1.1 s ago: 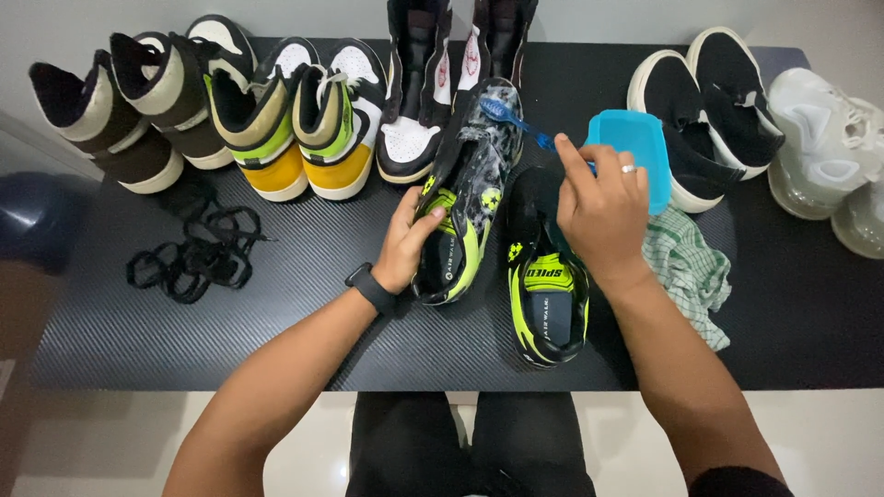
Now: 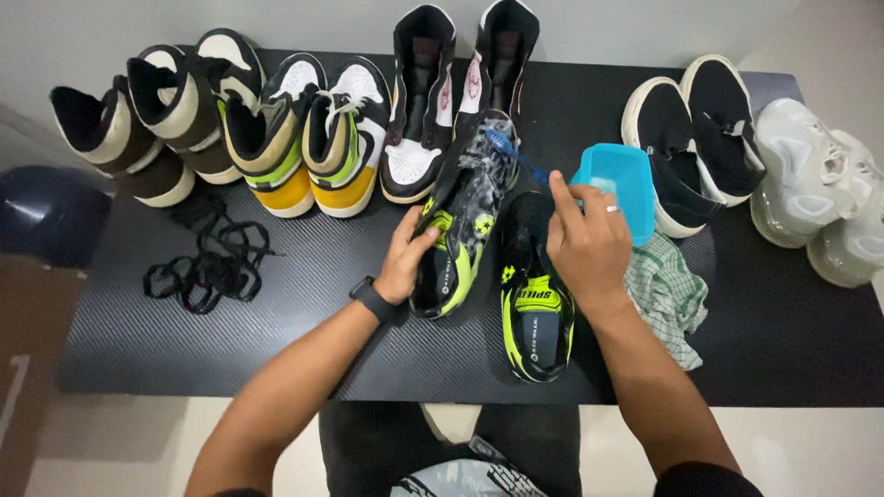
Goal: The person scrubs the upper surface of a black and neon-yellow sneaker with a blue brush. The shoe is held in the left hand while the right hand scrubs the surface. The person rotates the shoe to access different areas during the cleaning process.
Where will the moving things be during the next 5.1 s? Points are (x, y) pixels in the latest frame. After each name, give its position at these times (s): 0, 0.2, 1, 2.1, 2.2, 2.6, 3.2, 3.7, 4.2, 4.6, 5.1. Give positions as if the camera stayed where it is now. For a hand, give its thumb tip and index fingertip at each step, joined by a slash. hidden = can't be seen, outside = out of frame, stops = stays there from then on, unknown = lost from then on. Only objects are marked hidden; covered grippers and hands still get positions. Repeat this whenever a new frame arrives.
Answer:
black and neon-yellow sneaker: (467, 214) (467, 216) (456, 210) (431, 201) (429, 201) (433, 220) (458, 208) (444, 201) stops
blue toothbrush: (536, 171) (536, 172) (512, 191) (494, 204) (484, 215) (502, 190) (510, 189) (503, 199) (487, 215) (481, 230) (480, 225)
left hand: (438, 225)/(444, 211) (441, 225)/(446, 211) (421, 219)/(433, 204) (413, 211)/(428, 220) (415, 212)/(430, 220) (424, 224)/(439, 229) (433, 222)/(422, 188) (434, 231)/(417, 194) (426, 226)/(410, 204) (423, 222)/(414, 203) (419, 211)/(420, 201)
right hand: (566, 202)/(552, 175) (562, 200)/(551, 177) (537, 217)/(529, 195) (522, 222)/(502, 201) (512, 233)/(493, 215) (529, 216)/(513, 192) (542, 217)/(527, 192) (536, 220)/(517, 198) (522, 232)/(500, 215) (514, 241)/(495, 226) (513, 237)/(494, 222)

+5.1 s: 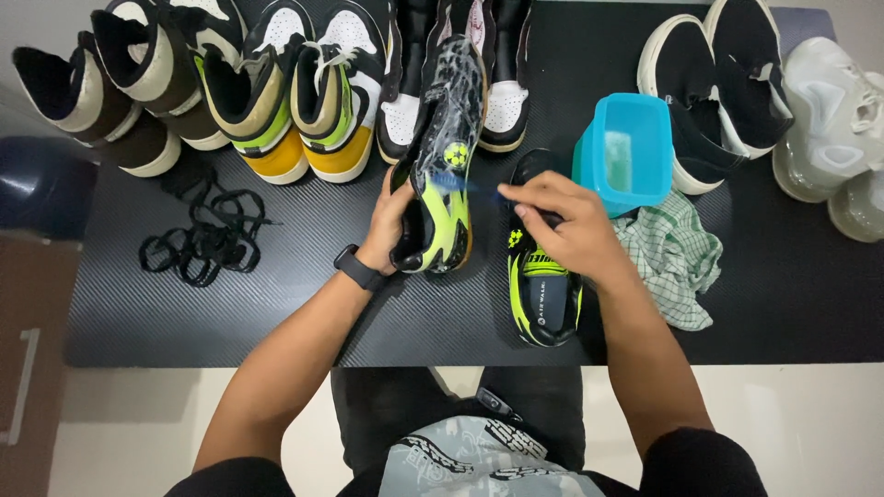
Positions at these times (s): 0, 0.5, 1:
blue toothbrush: (486, 191) (500, 166) (503, 161)
left hand: (419, 175)/(420, 163) (420, 182)/(441, 180) (423, 165)/(443, 187)
right hand: (522, 203)/(501, 187) (531, 190)/(512, 168) (537, 180)/(518, 159)

